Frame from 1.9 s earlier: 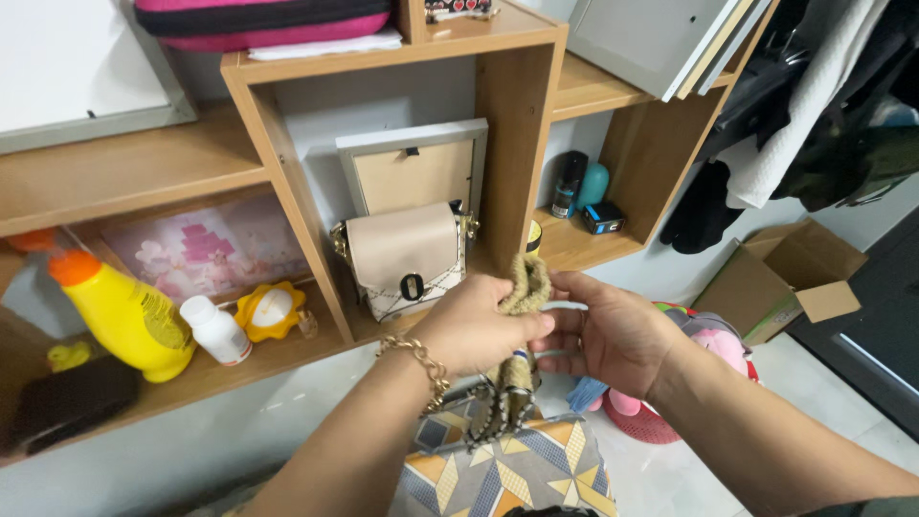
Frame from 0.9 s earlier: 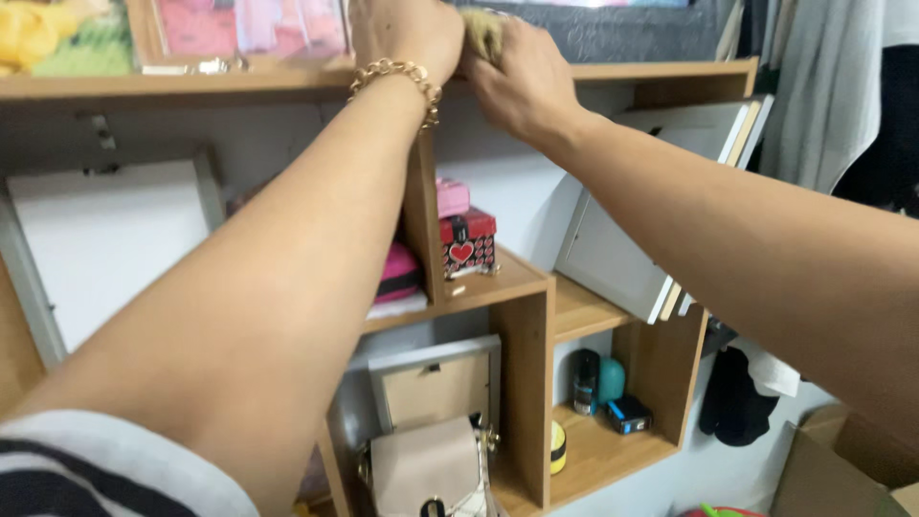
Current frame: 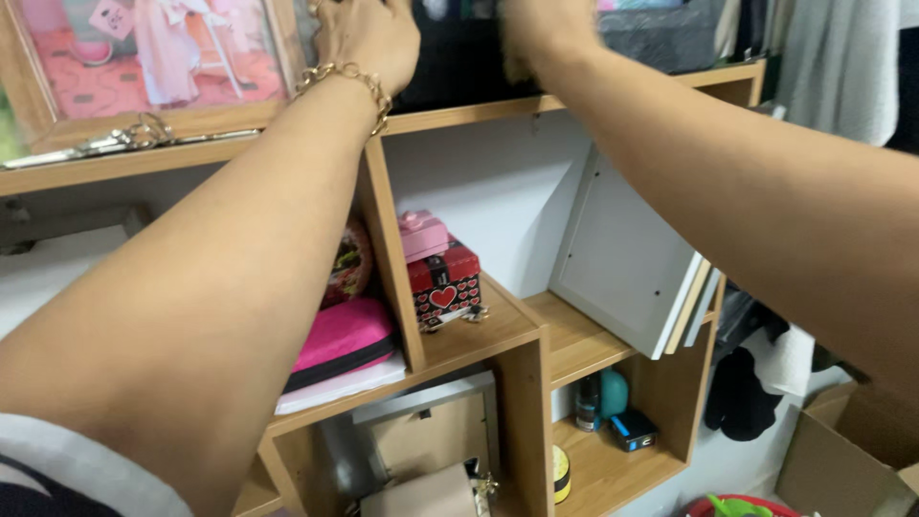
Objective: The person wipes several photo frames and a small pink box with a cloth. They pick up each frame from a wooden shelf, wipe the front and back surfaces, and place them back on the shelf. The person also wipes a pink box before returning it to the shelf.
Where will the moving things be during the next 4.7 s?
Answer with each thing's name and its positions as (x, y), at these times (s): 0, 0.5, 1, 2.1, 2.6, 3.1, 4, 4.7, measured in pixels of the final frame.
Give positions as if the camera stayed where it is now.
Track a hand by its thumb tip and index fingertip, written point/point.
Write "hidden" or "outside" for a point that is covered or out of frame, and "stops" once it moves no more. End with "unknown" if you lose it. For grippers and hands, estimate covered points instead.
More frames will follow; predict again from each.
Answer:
olive-tan cloth with dark stripes: (514, 60) (480, 52) (428, 40) (351, 123) (808, 405) outside outside outside
wooden photo frame with pink picture: (151, 65) (151, 65) (153, 25) outside (573, 420) outside outside outside
left hand: outside (391, 4)/(388, 23) outside outside (411, 378)/(391, 399) outside outside outside
right hand: (453, 58)/(477, 81) (399, 15)/(430, 44) (414, 51)/(398, 26) (337, 145)/(300, 105) (596, 294)/(575, 259) outside outside outside

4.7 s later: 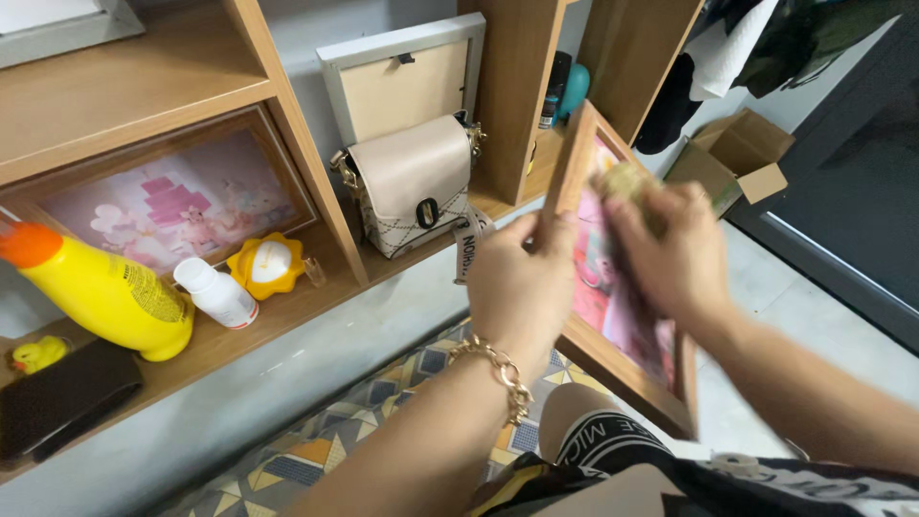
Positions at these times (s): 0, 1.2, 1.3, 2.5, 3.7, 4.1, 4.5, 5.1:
olive-tan cloth with dark stripes: (632, 194) (698, 202) (719, 190) (496, 245) (506, 234) (456, 200) (455, 229) (557, 305)
wooden photo frame with pink picture: (625, 273) (706, 182) (734, 172) (437, 300) (412, 274) (431, 249) (394, 201) (466, 141)
left hand: (571, 207)/(565, 231) (695, 234)/(663, 202) (714, 241)/(677, 194) (431, 311)/(445, 266) (373, 296)/(403, 243) (406, 271)/(425, 225) (399, 239)/(410, 196) (487, 181)/(476, 165)
right hand: (610, 214)/(630, 211) (717, 157)/(684, 174) (735, 145)/(694, 164) (491, 251)/(502, 240) (495, 237)/(508, 216) (471, 223)/(479, 196) (469, 257)/(475, 231) (530, 215)/(538, 204)

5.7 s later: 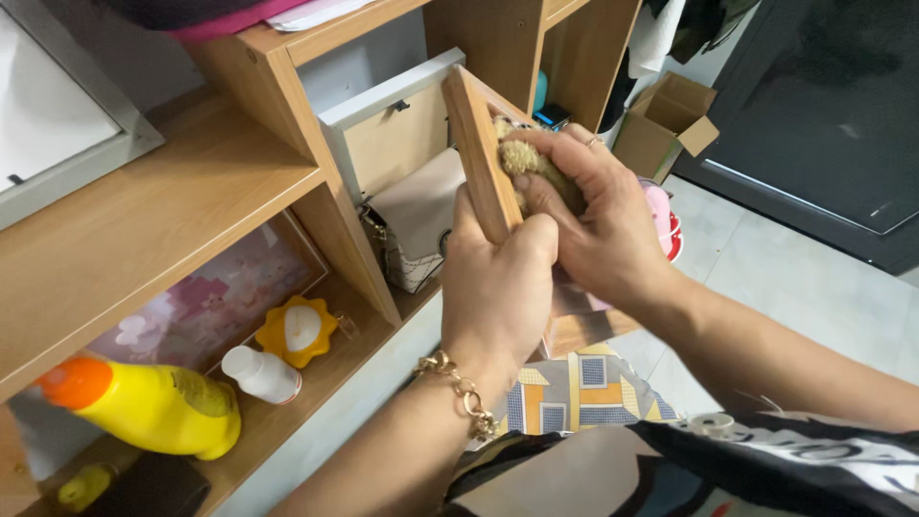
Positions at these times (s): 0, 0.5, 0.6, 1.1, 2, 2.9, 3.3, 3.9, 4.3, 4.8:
olive-tan cloth with dark stripes: (531, 165) (546, 139) (566, 161) (577, 229) (591, 235) (588, 238) (594, 217) (538, 222) (567, 212) (569, 226)
wooden photo frame with pink picture: (524, 215) (553, 239) (551, 240) (525, 252) (540, 281) (535, 277) (535, 274) (512, 225) (527, 229) (525, 196)
left hand: (547, 221)/(524, 183) (553, 250)/(541, 209) (553, 246)/(539, 198) (522, 244)/(507, 219) (553, 269)/(527, 244) (541, 268)/(512, 237) (527, 265)/(509, 236) (529, 208)/(513, 206) (503, 180)/(507, 184) (545, 177)/(521, 191)
right hand: (546, 186)/(536, 154) (556, 151)/(552, 132) (572, 155)/(572, 142) (561, 186)/(575, 188) (566, 158)/(562, 166) (572, 160)/(558, 164) (593, 125)/(569, 140) (545, 227)/(540, 227) (554, 211)/(562, 204) (560, 223)/(560, 211)

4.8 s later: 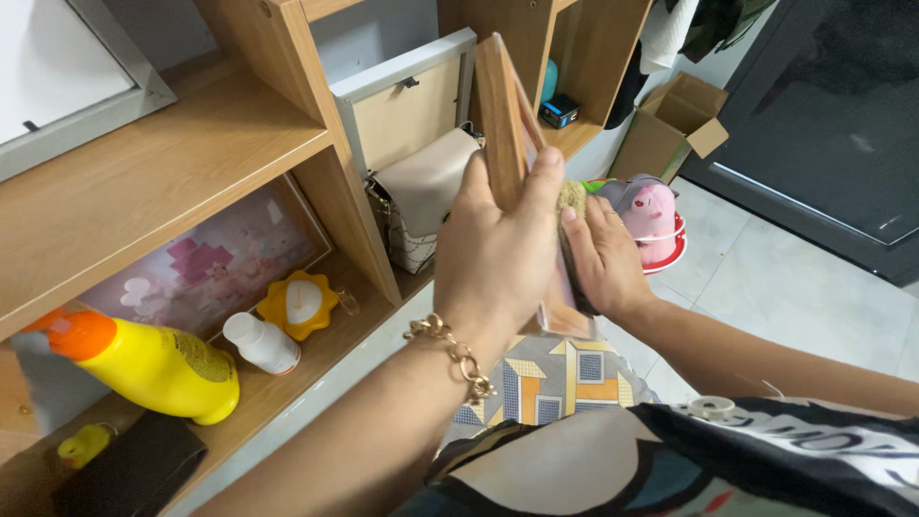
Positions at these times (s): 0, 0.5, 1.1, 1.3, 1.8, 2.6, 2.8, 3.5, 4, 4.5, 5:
olive-tan cloth with dark stripes: (573, 215) (566, 169) (688, 309) (699, 254) (713, 168) (709, 299) (723, 270) (644, 207) (612, 222) (641, 210) (688, 193)
wooden photo frame with pink picture: (528, 180) (536, 169) (645, 106) (677, 43) outside (671, 138) (646, 165) (573, 212) (545, 225) (555, 229) (549, 224)
left hand: (549, 160)/(525, 176) (556, 154)/(535, 163) (651, 36)/(597, 62) outside outside (673, 44)/(643, 58) (646, 125)/(635, 99) (564, 219)/(565, 173) (549, 236)/(550, 189) (540, 254)/(547, 196) (539, 239)/(536, 188)
right hand: (565, 212)/(565, 201) (559, 193)/(561, 183) (672, 263)/(705, 217) (704, 195)/(723, 173) (750, 88)/(747, 84) (698, 228)/(680, 235) (743, 189)/(709, 219) (601, 148)/(612, 157) (555, 164)/(570, 171) (607, 165)/(619, 176) (710, 112)/(687, 140)

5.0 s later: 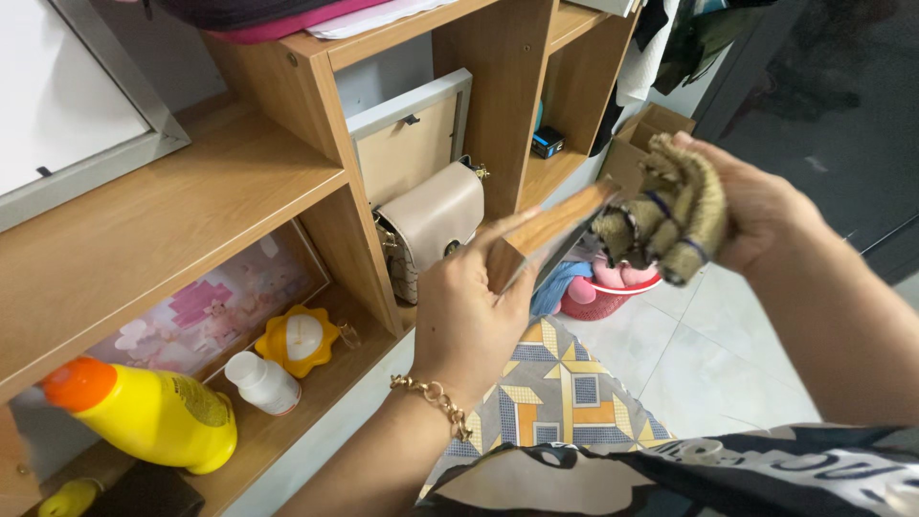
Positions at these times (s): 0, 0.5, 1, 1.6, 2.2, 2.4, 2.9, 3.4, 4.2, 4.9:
olive-tan cloth with dark stripes: (668, 213) (617, 273) (584, 279) (584, 285) (614, 166) (605, 204) (645, 226) (542, 245) (633, 221) (598, 236)
wooden photo frame with pink picture: (546, 244) (517, 252) (524, 251) (517, 256) (510, 251) (527, 239) (525, 273) (570, 203) (564, 238) (548, 236)
left hand: (537, 259)/(533, 211) (508, 220)/(486, 221) (524, 218)/(510, 186) (510, 204)/(494, 197) (513, 197)/(496, 189) (530, 217)/(522, 184) (515, 232)/(501, 184) (534, 264)/(514, 242) (549, 257)/(541, 178) (552, 243)/(547, 170)
right hand: (683, 139)/(664, 164) (595, 193)/(577, 207) (556, 203)/(554, 210) (563, 203)/(557, 212) (601, 109)/(594, 99) (576, 151)/(576, 135) (648, 135)/(610, 164) (509, 216)/(514, 195) (608, 159)/(625, 154) (586, 173)/(600, 171)

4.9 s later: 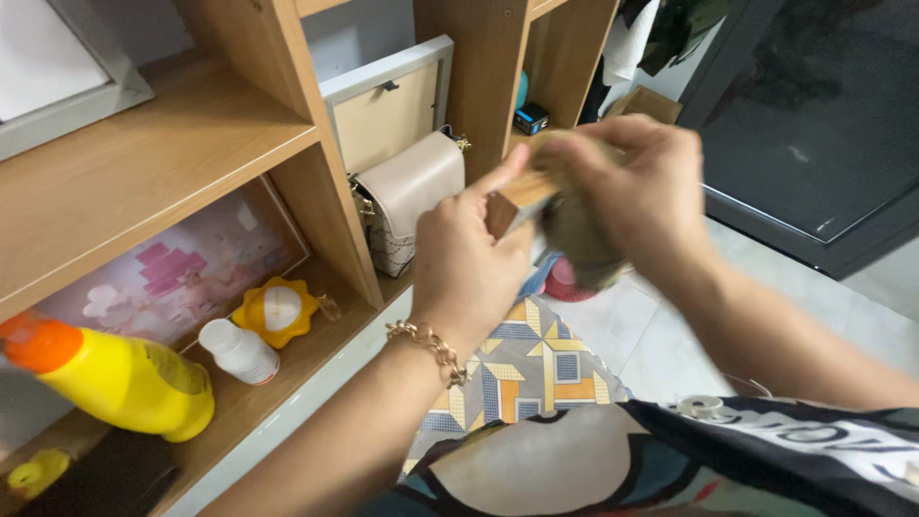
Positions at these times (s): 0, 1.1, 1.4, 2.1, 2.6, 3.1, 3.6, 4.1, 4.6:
olive-tan cloth with dark stripes: (577, 215) (541, 198) (578, 162) (470, 237) (500, 202) (624, 178) (521, 188) (507, 210) (526, 182)
wooden photo frame with pink picture: (524, 213) (497, 279) (495, 252) (491, 218) (471, 239) (512, 217) (483, 219) (471, 231) (484, 240)
left hand: (528, 220)/(523, 145) (526, 234)/(508, 201) (500, 228)/(485, 218) (480, 229)/(469, 231) (474, 234)/(471, 232) (468, 219)/(466, 207) (504, 225)/(490, 219) (504, 225)/(486, 243) (484, 237)/(468, 259)
right hand: (565, 150)/(579, 149) (525, 109)/(505, 131) (561, 86)/(539, 100) (480, 178)/(495, 161) (507, 161)/(517, 148) (619, 104)/(586, 121) (514, 144)/(530, 108) (515, 153)/(535, 147) (530, 143)/(552, 146)

